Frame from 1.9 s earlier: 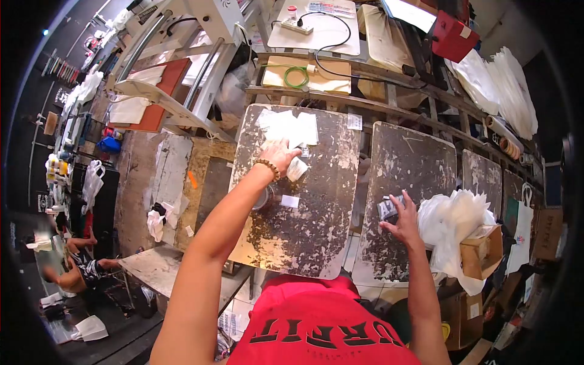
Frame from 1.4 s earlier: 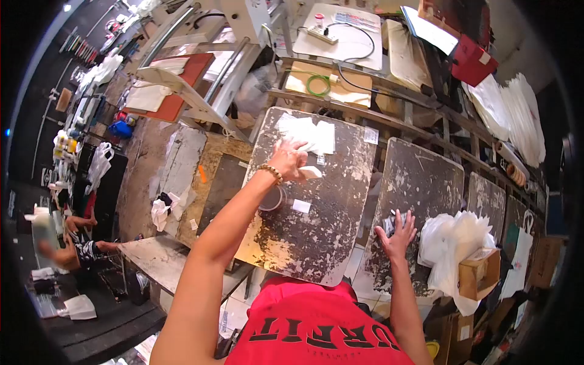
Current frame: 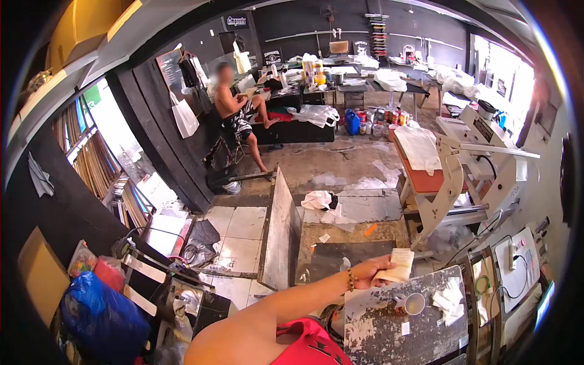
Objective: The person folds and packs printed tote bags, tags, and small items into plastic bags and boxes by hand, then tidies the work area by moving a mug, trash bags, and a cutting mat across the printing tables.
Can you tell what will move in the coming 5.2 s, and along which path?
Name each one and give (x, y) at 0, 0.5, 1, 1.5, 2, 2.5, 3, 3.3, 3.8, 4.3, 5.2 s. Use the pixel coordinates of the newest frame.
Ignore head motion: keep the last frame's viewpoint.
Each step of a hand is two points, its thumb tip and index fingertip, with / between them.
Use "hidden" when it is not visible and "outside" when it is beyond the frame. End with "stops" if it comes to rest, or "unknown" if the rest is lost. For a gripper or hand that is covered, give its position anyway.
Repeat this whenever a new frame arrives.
small stack of cream paper tags: hidden hidden hidden (420, 261) (436, 271) (457, 335) (454, 355) (468, 343) (453, 314) (455, 307) (459, 313)
bundle of small clear plastic sleeves: hidden hidden hidden hidden hidden (450, 329) (449, 350) (461, 340) hidden hidden hidden

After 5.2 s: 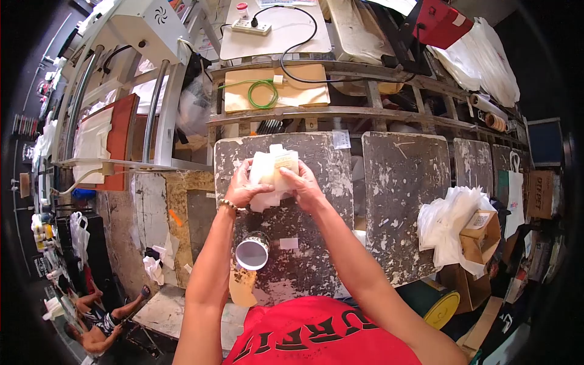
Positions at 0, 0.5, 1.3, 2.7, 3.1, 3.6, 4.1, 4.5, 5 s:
small stack of cream paper tags: (287, 168) (327, 180) (411, 260) hidden hidden hidden hidden hidden hidden
pile of white bagged tags: (268, 175) (265, 192) (386, 244) hidden hidden hidden hidden hidden hidden
small clear plastic packet: (341, 139) (341, 139) (341, 139) (341, 139) (341, 139) (342, 141) (341, 175) (379, 265) (498, 245)
white paper strip scraps: hidden hidden (272, 181) (272, 181) (258, 186) (284, 184) (310, 183) (378, 261) (502, 254)
left hand: (272, 189)/(259, 161) (282, 198)/(280, 171) (416, 257)/(408, 240) (379, 289)/(375, 286) (307, 194)/(264, 160) (281, 174)/(265, 170) (310, 190)/(308, 184) (384, 266)/(381, 260) (501, 262)/(504, 255)
right hand: (281, 170)/(281, 163) (325, 185)/(323, 173) (410, 267)/(410, 249) (451, 282)/(451, 282) (377, 278)/(382, 275) (340, 154)/(346, 132) (338, 177)/(339, 180) (389, 260)/(383, 258) (411, 319)/(412, 318)

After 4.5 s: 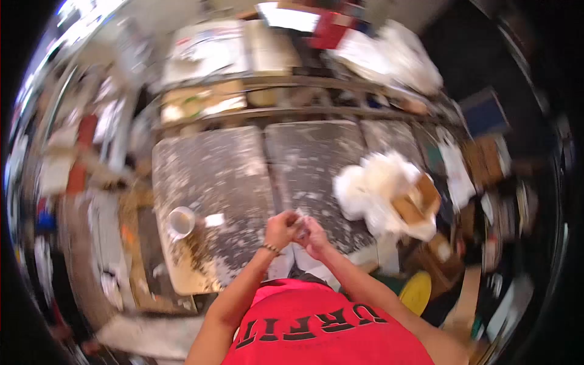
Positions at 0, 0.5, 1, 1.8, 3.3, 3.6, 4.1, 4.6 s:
small clear plastic packet: (300, 228) (425, 185) hidden hidden hidden hidden hidden hidden
white paper strip scraps: (297, 222) (430, 188) hidden hidden hidden hidden hidden hidden
bunch of white printed tote bags: (455, 169) (455, 169) (455, 169) (455, 169) (489, 145) (484, 155) (465, 209) (467, 200)
left hand: (301, 222)/(297, 217) (434, 198)/(435, 190) (444, 213)/(443, 209) (463, 210)/(467, 203) (506, 164)/(504, 159) (503, 164)/(500, 159) (480, 206)/(476, 202) (477, 199)/(474, 195)
right hand: (306, 218)/(300, 218) (371, 299)/(374, 298) (361, 340)/(356, 342) (447, 260)/(446, 268) (504, 183)/(503, 179) (507, 186)/(503, 175) (485, 186)/(481, 183) (464, 184)/(466, 184)

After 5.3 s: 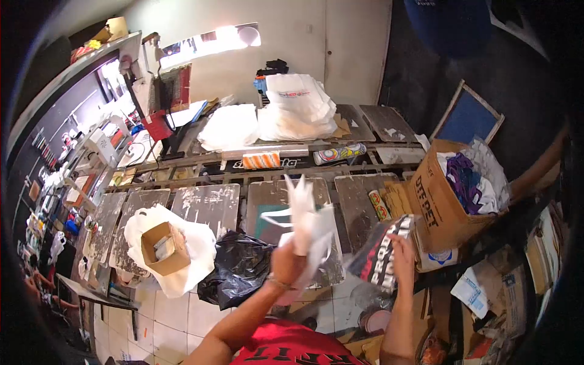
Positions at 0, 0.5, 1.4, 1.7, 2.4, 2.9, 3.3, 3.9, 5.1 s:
bunch of white printed tote bags: (306, 233) (370, 269) (423, 303) (416, 298) outside outside (404, 356) (367, 299) (156, 236)
black printed shirt in clear packaging: (383, 254) (385, 236) (388, 206) (330, 88) (326, 106) (326, 106) (326, 106) hidden hidden
colorful patterned roll: (380, 206) (380, 206) (380, 206) (380, 206) (388, 224) (379, 236) (374, 272) hidden (113, 319)
left hand: (305, 250)/(302, 245) (350, 298)/(361, 290) (373, 177)/(379, 170) (322, 98)/(322, 90) (375, 212)/(386, 203) (360, 227)/(366, 219) (355, 269)/(359, 263) (309, 326)/(314, 313) (122, 341)/(122, 338)
right hand: (389, 246)/(390, 236) (392, 276)/(387, 274) (406, 304)/(402, 300) (412, 301)/(409, 299) outside outside outside/(407, 360) (363, 310)/(357, 304) (162, 234)/(165, 233)

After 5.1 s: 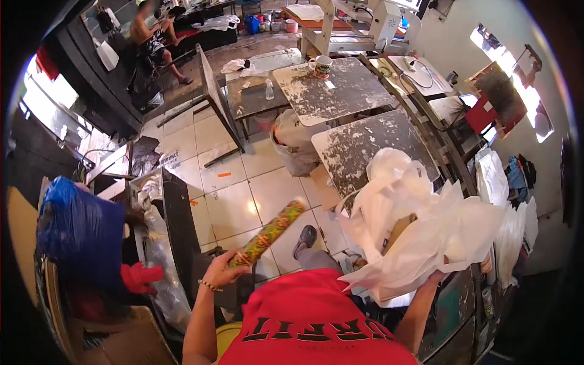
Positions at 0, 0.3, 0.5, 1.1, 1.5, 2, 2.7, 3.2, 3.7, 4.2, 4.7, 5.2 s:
bunch of white printed tote bags: (424, 233) (421, 195) (417, 177) (373, 151) (343, 152) (322, 125) (326, 194) (279, 110) (209, 92) (183, 111) (178, 141) (181, 259)
colorful patterned roll: (267, 235) (250, 201) (260, 159) (288, 112) (280, 122) (287, 122) stops
left hand: (248, 270)/(245, 253) (242, 224)/(235, 217) (255, 175)/(249, 171) (281, 123)/(282, 115) (274, 128)/(279, 122) (295, 106)/(308, 108) (313, 183)/(320, 183) (252, 122)/(259, 103) (192, 105)/(197, 97) (183, 112)/(183, 107) (178, 142)/(158, 142) (183, 255)/(172, 266)
right hand: (436, 250)/(433, 245) (427, 209)/(424, 207) (419, 188)/(417, 187) (364, 147)/(366, 153) (350, 149)/(351, 155) (328, 146)/(335, 147) (332, 203)/(342, 193) (282, 117)/(286, 119) (222, 103)/(224, 112) (188, 97)/(189, 109) (170, 130)/(173, 143) (171, 194)/(175, 193)

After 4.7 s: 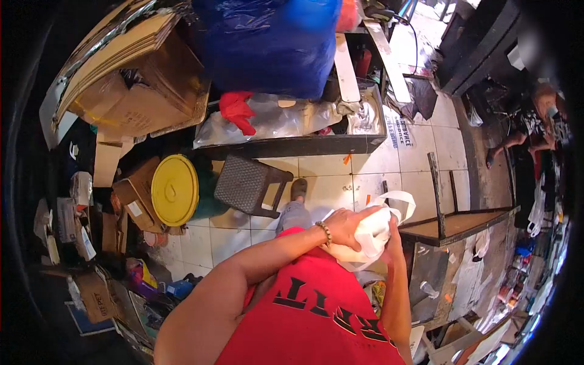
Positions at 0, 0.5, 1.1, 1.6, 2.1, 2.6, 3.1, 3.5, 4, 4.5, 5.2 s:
bunch of white printed tote bags: (367, 235) (248, 178) (212, 216) (216, 189) (268, 173) (415, 188) (482, 163) (471, 134) (450, 99) (461, 100) hidden
left hand: (356, 248)/(376, 205) (250, 186)/(247, 161) (216, 218)/(202, 203) (219, 191)/(210, 178) (273, 181)/(271, 162) (418, 197)/(418, 182) (483, 165)/(485, 160) (473, 137)/(473, 133) (454, 103)/(454, 94) (463, 101)/(462, 97) (491, 100)/(490, 98)
right hand: (393, 218)/(377, 213) (324, 181)/(327, 185) (255, 131)/(256, 128) (274, 161)/(278, 160) (370, 251)/(367, 254) (400, 245)/(395, 246) (411, 255)/(405, 257) (446, 205)/(434, 207) (454, 198)/(445, 199) (451, 187)/(442, 200) (445, 178)/(436, 174)

